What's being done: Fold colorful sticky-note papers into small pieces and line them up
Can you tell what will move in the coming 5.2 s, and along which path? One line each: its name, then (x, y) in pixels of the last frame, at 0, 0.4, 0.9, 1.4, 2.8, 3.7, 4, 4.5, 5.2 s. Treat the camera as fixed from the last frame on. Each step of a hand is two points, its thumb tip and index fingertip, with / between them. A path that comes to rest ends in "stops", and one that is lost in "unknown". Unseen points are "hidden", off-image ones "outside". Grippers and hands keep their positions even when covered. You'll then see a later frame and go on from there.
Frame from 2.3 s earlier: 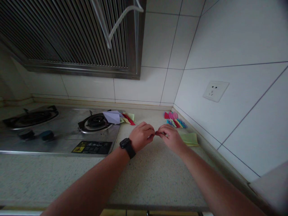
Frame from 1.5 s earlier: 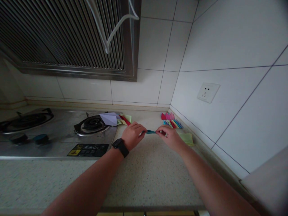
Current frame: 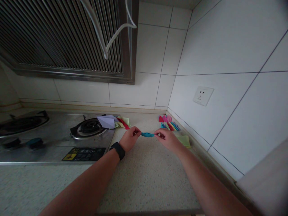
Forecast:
teal folded paper piece: (148, 134) (146, 134) (146, 135) (158, 125) (160, 127) stops
lavender paper airplane: (107, 122) (107, 122) (107, 122) (107, 122) (107, 122) (107, 122) (107, 122) (115, 122) (141, 126)
left hand: (141, 132)/(141, 133) (139, 132)/(140, 134) (139, 132)/(139, 133) (142, 140)/(143, 138) (143, 143)/(144, 143) (130, 132)/(132, 128) (109, 124)/(112, 116) (108, 121)/(109, 121) (137, 129)/(137, 125)
right hand: (156, 136)/(155, 135) (156, 140)/(152, 137) (157, 138)/(152, 137) (161, 136)/(160, 131) (158, 135)/(162, 132) (147, 150)/(144, 148) (148, 149)/(145, 147) (148, 148)/(145, 148) (152, 133)/(152, 131)

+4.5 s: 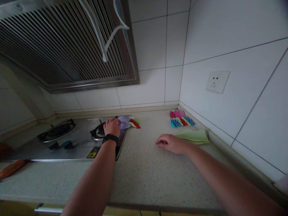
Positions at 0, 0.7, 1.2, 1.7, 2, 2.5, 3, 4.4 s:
lavender paper airplane: (124, 122) (146, 124) (149, 131) (153, 129) (153, 130) (153, 127) (151, 124) (154, 125)
left hand: (119, 123)/(120, 122) (145, 127)/(145, 124) (150, 132)/(151, 129) (155, 139)/(155, 137) (156, 140)/(155, 138) (156, 138)/(156, 136) (154, 136)/(154, 135) (152, 136)/(149, 135)
right hand: (159, 146)/(156, 145) (162, 130)/(162, 128) (158, 139)/(159, 138) (158, 139)/(157, 138) (156, 143)/(154, 140) (156, 138)/(155, 136) (159, 133)/(160, 134) (166, 126)/(166, 121)

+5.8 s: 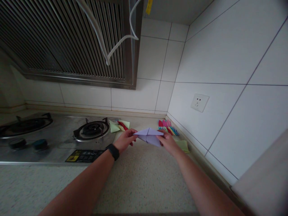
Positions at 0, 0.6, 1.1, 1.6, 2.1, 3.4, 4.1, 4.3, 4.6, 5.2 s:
lavender paper airplane: (149, 136) (149, 136) (148, 135) (150, 136) (149, 134) (147, 137) (147, 137) (148, 136) (147, 137) (161, 128)
left hand: (139, 136)/(138, 135) (137, 136)/(137, 131) (137, 132)/(138, 133) (139, 138)/(138, 140) (137, 136)/(137, 139) (136, 135)/(135, 140) (136, 134)/(135, 138) (136, 134)/(135, 138) (136, 133)/(135, 137) (135, 131)/(137, 136)
right hand: (157, 136)/(156, 134) (159, 135)/(156, 133) (160, 134)/(156, 131) (161, 133)/(158, 130) (162, 131)/(160, 127) (157, 137)/(156, 135) (158, 136)/(157, 134) (158, 136)/(157, 135) (158, 136)/(157, 134) (168, 129)/(168, 129)

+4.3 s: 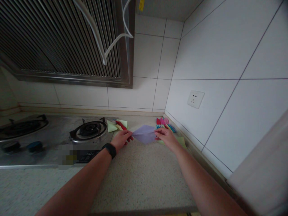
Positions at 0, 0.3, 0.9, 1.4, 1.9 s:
lavender paper airplane: (145, 134) (145, 134) (158, 125) (170, 122) (154, 131)
right hand: (155, 133)/(155, 132) (155, 133)/(155, 132) (165, 126)/(165, 126) (169, 125)/(167, 123) (164, 126)/(164, 127)

